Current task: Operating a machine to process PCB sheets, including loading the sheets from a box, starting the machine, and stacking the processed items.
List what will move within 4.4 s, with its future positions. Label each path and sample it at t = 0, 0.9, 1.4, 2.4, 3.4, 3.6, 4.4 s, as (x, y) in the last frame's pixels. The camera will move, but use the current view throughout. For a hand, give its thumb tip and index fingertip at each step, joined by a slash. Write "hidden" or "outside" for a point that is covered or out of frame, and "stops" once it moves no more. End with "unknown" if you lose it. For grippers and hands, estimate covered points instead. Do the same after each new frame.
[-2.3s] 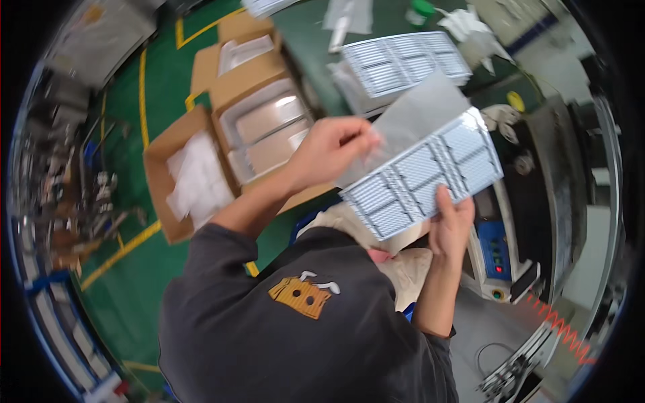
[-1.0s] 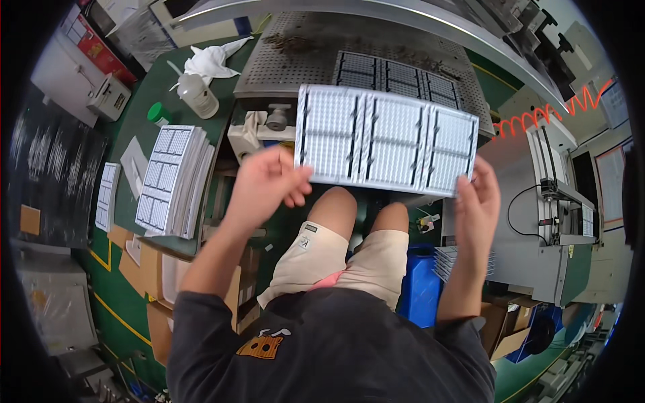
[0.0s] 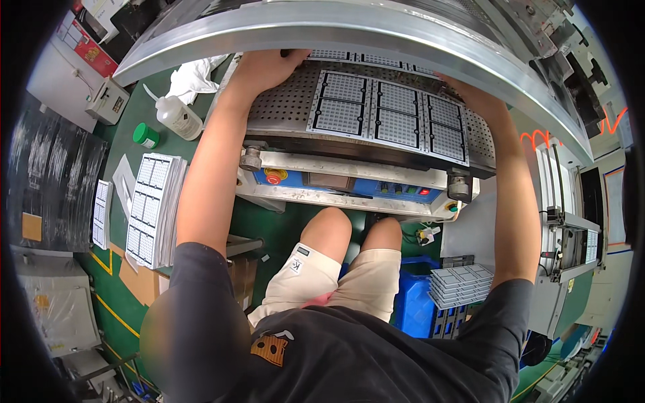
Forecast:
white PCB sheet with black grid: (373, 60) (366, 66) (355, 57) hidden hidden hidden hidden
left hand: (307, 50)/(300, 35) (297, 51)/(290, 42) (305, 258)/(302, 264) (338, 263)/(335, 261) (301, 251)/(298, 252) (300, 249)/(296, 251) (313, 251)/(309, 252)
right hand: (441, 76)/(447, 63) (440, 67)/(450, 56) (412, 216)/(435, 210) (441, 182)/(469, 181) (471, 193)/(472, 179) (466, 190)/(468, 177) (452, 193)/(475, 180)

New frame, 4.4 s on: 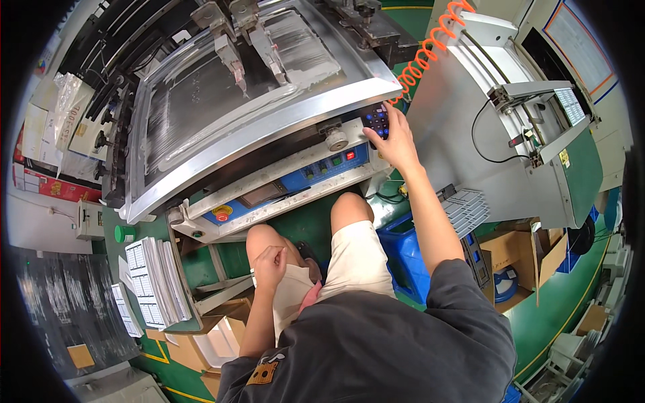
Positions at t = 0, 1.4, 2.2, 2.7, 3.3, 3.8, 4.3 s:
white PCB sheet with black grid: hidden hidden hidden (268, 148) (325, 265) (369, 258) (472, 259)
left hand: (285, 250)/(283, 253) (324, 237)/(323, 237) (303, 239)/(301, 239) (299, 240)/(298, 240) (263, 290)/(289, 265) (310, 290)/(331, 264) (342, 282)/(354, 274)
right hand: (372, 129)/(389, 103) (368, 117)/(394, 100) (275, 134)/(268, 138) (289, 147)/(282, 151) (380, 265)/(362, 256) (400, 286)/(380, 274) (474, 270)/(464, 276)

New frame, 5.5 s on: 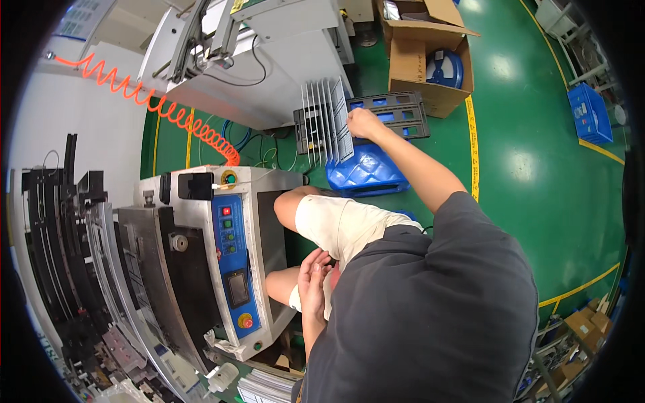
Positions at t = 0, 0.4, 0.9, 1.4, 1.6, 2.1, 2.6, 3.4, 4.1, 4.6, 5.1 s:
white PCB sheet with black grid: hidden hidden hidden hidden (281, 145) (225, 266) (205, 166) (180, 73) (180, 63) stops
white PCB sheet with black grid: outside outside outside outside outside outside outside outside outside (268, 402) (276, 393)
left hand: (317, 263)/(319, 250) (327, 254)/(327, 241) (316, 267)/(315, 254) (309, 254)/(303, 241) (290, 261)/(285, 246) (252, 306)/(251, 279) (260, 293)/(265, 266) (274, 288)/(277, 269) (271, 305)/(259, 297) (286, 400)/outside (299, 394)/(282, 400)
right hand: (347, 120)/(352, 126) (335, 124)/(341, 128) (307, 137)/(318, 128) (310, 120)/(319, 116) (313, 132)/(316, 137) (294, 242)/(289, 245) (272, 162)/(263, 169) (215, 65)/(216, 80) (215, 94)/(209, 103) (286, 321)/(281, 321) (276, 385)/(275, 383)

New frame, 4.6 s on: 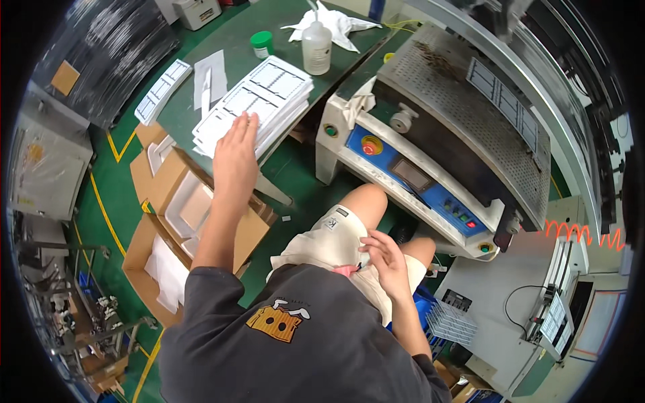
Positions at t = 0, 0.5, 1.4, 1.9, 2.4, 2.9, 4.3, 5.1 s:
white PCB sheet with black grid: (252, 104) (276, 144) (271, 228) (295, 228) (363, 195) (370, 172) (463, 166) (493, 113)
thin translucent separator paper: hidden hidden (253, 163) (175, 270) (162, 273) (162, 273) (162, 273) hidden
left hand: (248, 142)/(250, 116) (267, 195)/(268, 163) (224, 246)/(229, 247) (175, 279)/(169, 285) (267, 234)/(279, 210) (299, 199)/(314, 190) (384, 136)/(409, 145) (465, 73)/(462, 60)
right hand: (374, 248)/(371, 232) (289, 156)/(287, 150) (273, 248)/(263, 228) (293, 243)/(290, 224) (362, 235)/(374, 207) (508, 184)/(522, 162) (548, 214)/(541, 186) (531, 150)/(541, 141)

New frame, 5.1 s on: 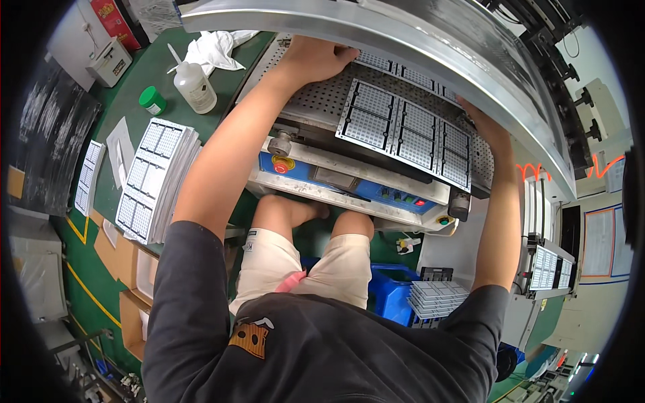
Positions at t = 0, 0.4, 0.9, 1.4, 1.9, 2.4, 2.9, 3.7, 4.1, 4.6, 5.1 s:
white PCB sheet with black grid: (413, 134) (413, 134) (413, 134) (413, 134) (413, 134) hidden hidden (415, 169) (363, 282) (379, 279) (387, 287)
white PCB sheet with black grid: (411, 76) (410, 79) (394, 75) (398, 64) (398, 64) hidden hidden hidden hidden hidden hidden
left hand: (353, 51)/(347, 37) (354, 50)/(348, 43) (358, 50)/(355, 35) (260, 226)/(264, 228) (249, 243)/(254, 246) (246, 284)/(251, 289) (282, 265)/(288, 269) (325, 254)/(331, 247) (318, 245)/(340, 245) (332, 285)/(349, 265) (324, 298)/(339, 276)
right hand: (464, 103)/(473, 89) (460, 105)/(469, 103) (473, 97)/(480, 90) (414, 220)/(436, 224) (390, 241)/(392, 233) (363, 265)/(365, 269) (373, 261)/(372, 263) (441, 189)/(422, 186) (405, 289)/(391, 289) (403, 288)/(391, 274) (400, 305)/(387, 285)

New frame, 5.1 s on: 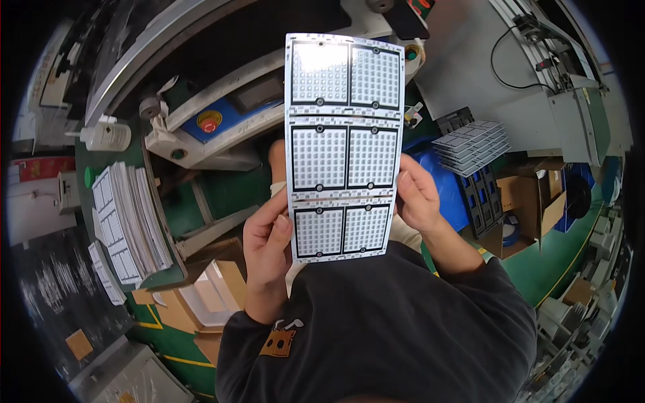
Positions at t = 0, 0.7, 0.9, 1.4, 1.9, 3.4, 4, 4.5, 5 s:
white PCB sheet with black grid: (344, 154) (511, 193) (490, 181) (486, 163) (484, 155) stops
white PCB sheet with black grid: hidden hidden hidden hidden hidden (443, 126) (417, 121) (567, 60) (555, 47)
left hand: (283, 222)/(295, 183) (353, 184)/(364, 178) (373, 180)/(383, 175) (383, 192)/(387, 187) (376, 197)/(382, 194) (375, 165)/(392, 146) (352, 183)/(372, 155) (349, 189)/(368, 178) (329, 194)/(344, 186)
right hand: (405, 172)/(373, 157) (511, 205)/(499, 210) (494, 187)/(485, 193) (485, 163)/(475, 171) (482, 161)/(474, 169) (476, 173)/(460, 170) (447, 198)/(423, 183) (570, 95)/(559, 89) (560, 74)/(552, 76)

